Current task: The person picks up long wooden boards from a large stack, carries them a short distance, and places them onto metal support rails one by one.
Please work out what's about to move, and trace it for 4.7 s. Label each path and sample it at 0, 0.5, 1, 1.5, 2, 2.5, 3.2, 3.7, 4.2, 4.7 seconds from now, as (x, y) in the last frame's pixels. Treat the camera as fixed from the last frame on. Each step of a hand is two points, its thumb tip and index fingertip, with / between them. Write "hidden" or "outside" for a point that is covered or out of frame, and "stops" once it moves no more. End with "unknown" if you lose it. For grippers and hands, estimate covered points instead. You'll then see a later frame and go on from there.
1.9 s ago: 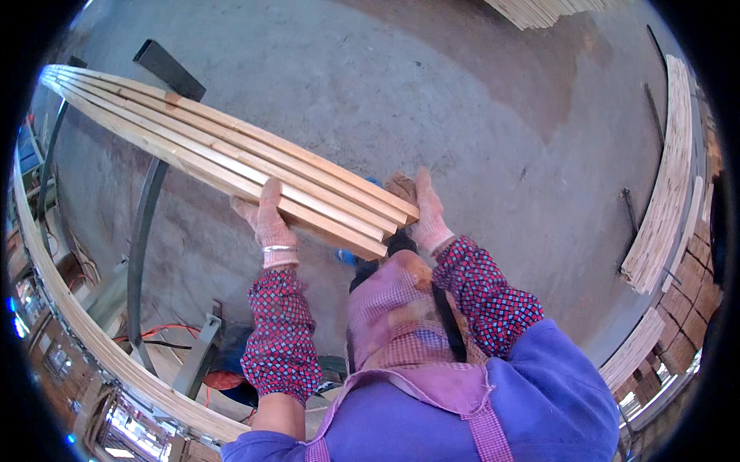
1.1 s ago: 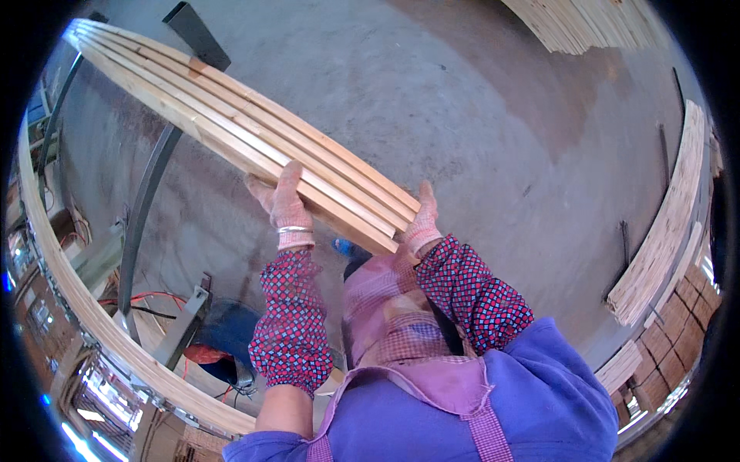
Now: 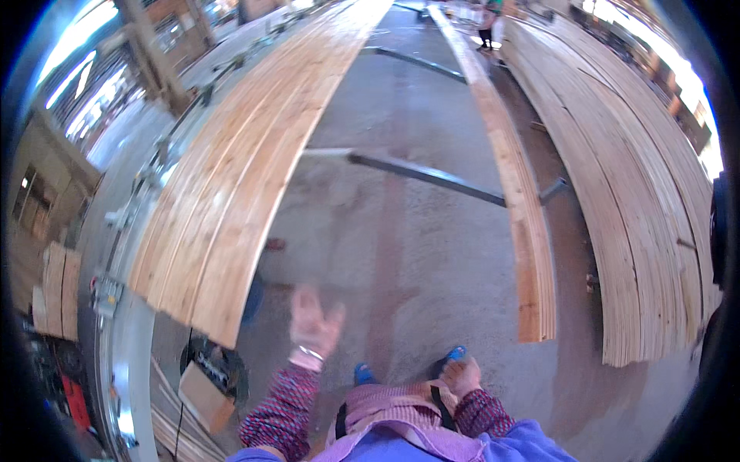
bundle of long wooden boards: (515, 167) (515, 167) (515, 167) (530, 187) (552, 177) (559, 160) (644, 191) (693, 244) (712, 266) hidden
pair of long wooden boards: (272, 150) (271, 155) (281, 149) (305, 95) (305, 95) (305, 95) hidden hidden hidden hidden
left hand: (338, 309)/(313, 282) (229, 302)/(205, 292) (231, 296)/(208, 288) (401, 332)/(405, 318) (497, 278)/(506, 288) (507, 272)/(509, 278) (638, 234)/(626, 238) (690, 267)/(681, 270) (709, 282)/(704, 281) (709, 287)/(704, 286)
right hand: (469, 355)/(454, 359) (266, 319)/(266, 330) (246, 324)/(250, 337) (538, 331)/(551, 334) (527, 329)/(534, 337) (534, 322)/(534, 327) (654, 297)/(627, 305) (698, 317)/(682, 319) unknown

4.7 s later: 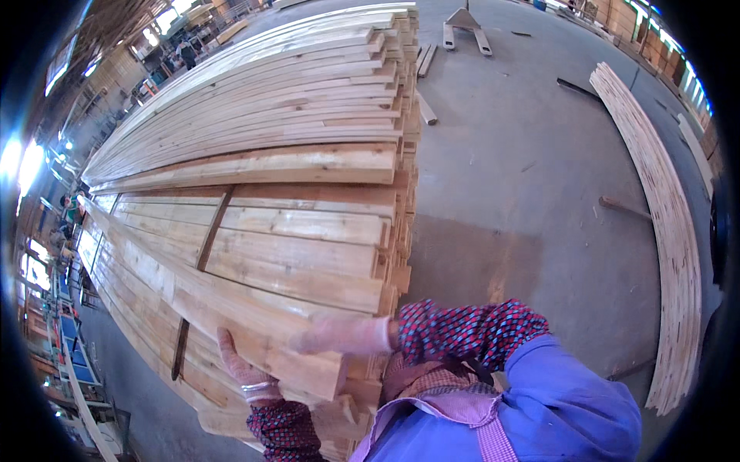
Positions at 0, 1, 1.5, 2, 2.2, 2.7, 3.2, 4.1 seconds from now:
bundle of long wooden boards: (191, 295) (314, 148) (326, 152) (335, 140) (330, 143) (319, 160) (319, 156) (229, 184)
left hand: (218, 331)/(233, 312) (348, 128)/(313, 161) (293, 174)/(287, 173) (297, 179)/(300, 172) (296, 188)/(298, 184) (360, 189)/(348, 180) (411, 230)/(397, 224) (400, 220)/(386, 224)
right hand: (294, 350)/(300, 345) (423, 134)/(421, 130) (402, 177)/(403, 150) (419, 115)/(415, 137) (417, 111)/(406, 130) (382, 142)/(370, 173) (406, 184)/(402, 210) (390, 144)/(375, 153)

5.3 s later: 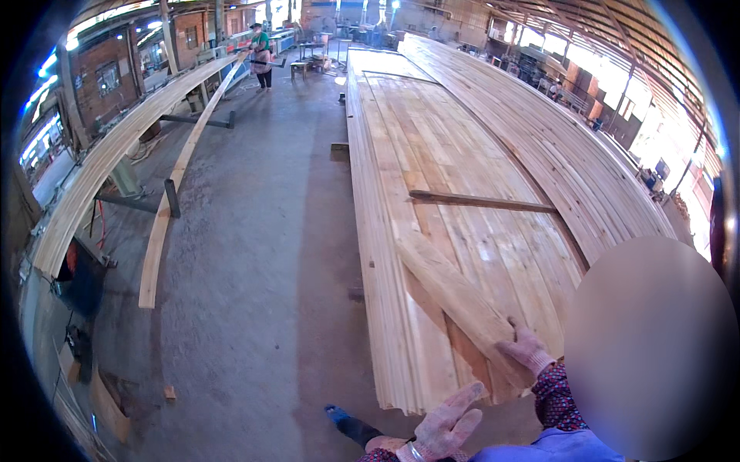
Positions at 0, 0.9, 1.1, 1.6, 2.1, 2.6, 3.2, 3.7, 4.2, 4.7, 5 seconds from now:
long wooden board: (177, 171) (177, 171) (177, 171) (169, 171) (143, 164) (129, 164) (128, 182) (133, 185) (156, 182) (159, 164) (157, 201)
long wooden board: hidden (109, 177) (109, 177) (109, 177) (122, 161) (144, 169) (145, 188) (145, 189) (165, 187) (163, 166) (156, 203)
long wooden board: hidden hidden hidden hidden (81, 142) (81, 142) (81, 142) (111, 178) (141, 181) (154, 167) (155, 205)
left hand: (475, 414)/(477, 390) (203, 280)/(203, 273) (164, 272)/(170, 274) (84, 258)/(76, 250) (67, 255)/(68, 254) (100, 289)/(105, 283) (82, 259)/(87, 244) (107, 280)/(112, 280) (133, 289)/(145, 285) (65, 228)/(65, 225) (66, 250)/(68, 245)
right hand: (497, 346)/(513, 318) (313, 224)/(332, 219) (232, 229)/(246, 227) (157, 264)/(161, 273) (119, 259)/(124, 269) (106, 244)/(110, 253) (111, 253)/(120, 262) (112, 262)/(123, 266) (131, 264)/(146, 272) (138, 263)/(148, 254) (84, 257)/(92, 264)

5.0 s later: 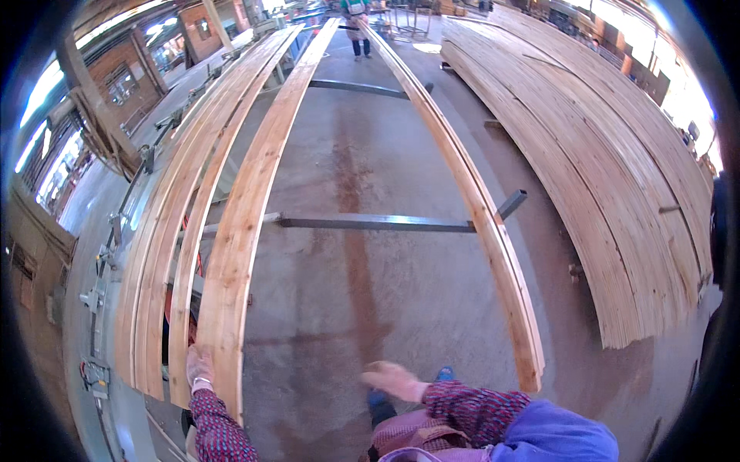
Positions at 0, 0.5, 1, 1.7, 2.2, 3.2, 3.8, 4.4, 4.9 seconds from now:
long wooden board: (476, 179) (476, 179) (476, 179) (509, 278) (494, 278) (498, 192) (575, 191) (652, 194) (677, 196)
long wooden board: (469, 181) (469, 181) (469, 181) (503, 280) (487, 280) (490, 191) (571, 189) (650, 192) (677, 194)
long wooden board: (462, 185) (462, 185) (462, 185) (496, 281) (481, 280) (483, 190) (568, 188) (649, 191) (676, 192)
pair of long wooden boards: (249, 196) (361, 227) (446, 234) (459, 283) (448, 282) (451, 192) (550, 184) (641, 186) (674, 187)
left hand: (206, 355)/(200, 342) (363, 384)/(364, 373) (491, 342)/(473, 344) (479, 322)/(478, 334) (483, 311)/(489, 320) (461, 303)/(476, 306) (604, 229)/(600, 231) (694, 239)/(686, 240) unknown
right hand: (365, 377)/(369, 372) (402, 391)/(396, 387) (487, 361)/(488, 365) (521, 387)/(501, 385) (524, 388)/(503, 377) (514, 377)/(503, 385) (655, 321)/(637, 324) (706, 295)/(696, 302) unknown

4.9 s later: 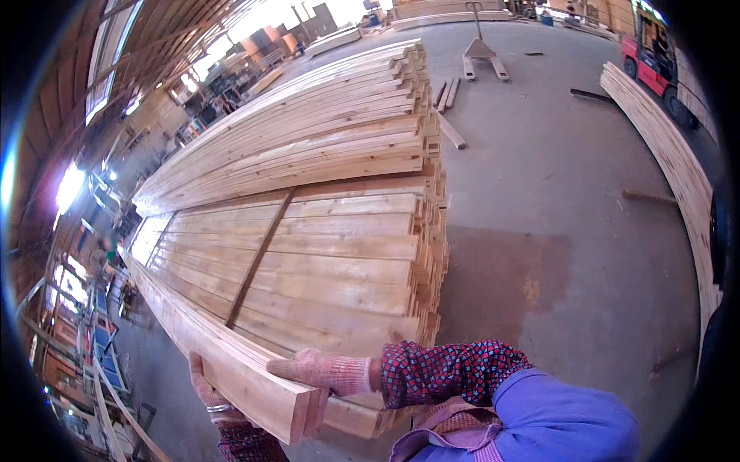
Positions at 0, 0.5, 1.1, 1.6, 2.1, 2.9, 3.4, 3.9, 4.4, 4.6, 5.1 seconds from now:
long wooden board: (202, 321) (272, 238) (294, 150) (313, 174) (326, 160) (326, 162) hidden hidden hidden hidden hidden
long wooden board: (199, 325) (271, 235) (293, 145) (312, 170) (325, 156) (326, 158) hidden hidden hidden hidden hidden
long wooden board: (195, 328) (270, 233) (292, 140) (311, 165) (325, 152) (327, 153) hidden hidden hidden hidden hidden
pair of long wooden boards: (187, 335) (273, 193) (290, 109) (308, 136) (321, 132) (330, 127) hidden hidden hidden hidden hidden
long wooden board: (125, 410) (125, 410) (125, 410) (125, 410) (125, 410) (125, 410) (125, 410) (125, 410) (125, 410) (125, 410) outside
left hand: (192, 354)/(207, 338) (269, 218)/(280, 210) (302, 112)/(314, 112) (346, 134)/(339, 156) (349, 123)/(338, 149) (375, 133)/(356, 148) (429, 279)/(406, 286) outside outside outside outside
right hand: (269, 363)/(281, 391) (367, 213)/(354, 207) (378, 80)/(374, 89) (451, 102)/(454, 103) (435, 100)/(428, 107) (430, 114)/(430, 110) (423, 191)/(408, 191) outside outside outside outside

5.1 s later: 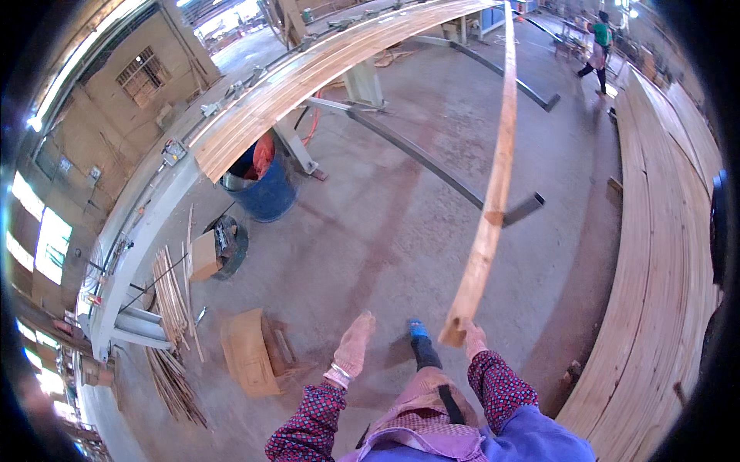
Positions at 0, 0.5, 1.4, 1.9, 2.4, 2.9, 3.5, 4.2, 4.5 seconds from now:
long wooden board: (504, 150) (486, 126) (334, 98) (322, 90) (298, 87) (301, 92) (274, 121) (291, 101) (294, 96)
long wooden board: hidden hidden (301, 93) (309, 93) (296, 88) (296, 91) (269, 122) (288, 102) (291, 96)
long wooden board: hidden hidden (294, 89) (294, 89) (294, 89) (294, 89) (294, 89) (287, 113) (300, 100)
left hand: (368, 338)/(369, 321) (343, 261)/(349, 269) (252, 169)/(246, 149) (241, 176)/(249, 161) (244, 159)/(256, 159) (244, 174)/(249, 176) (216, 168)/(237, 175) (225, 178)/(224, 162) (221, 175)/(231, 170)
right hand: (464, 324)/(463, 324) (442, 298)/(442, 301) (271, 179)/(276, 186) (253, 169)/(260, 177) (245, 153)/(257, 162) (238, 166)/(246, 171) (248, 159)/(266, 165) stops

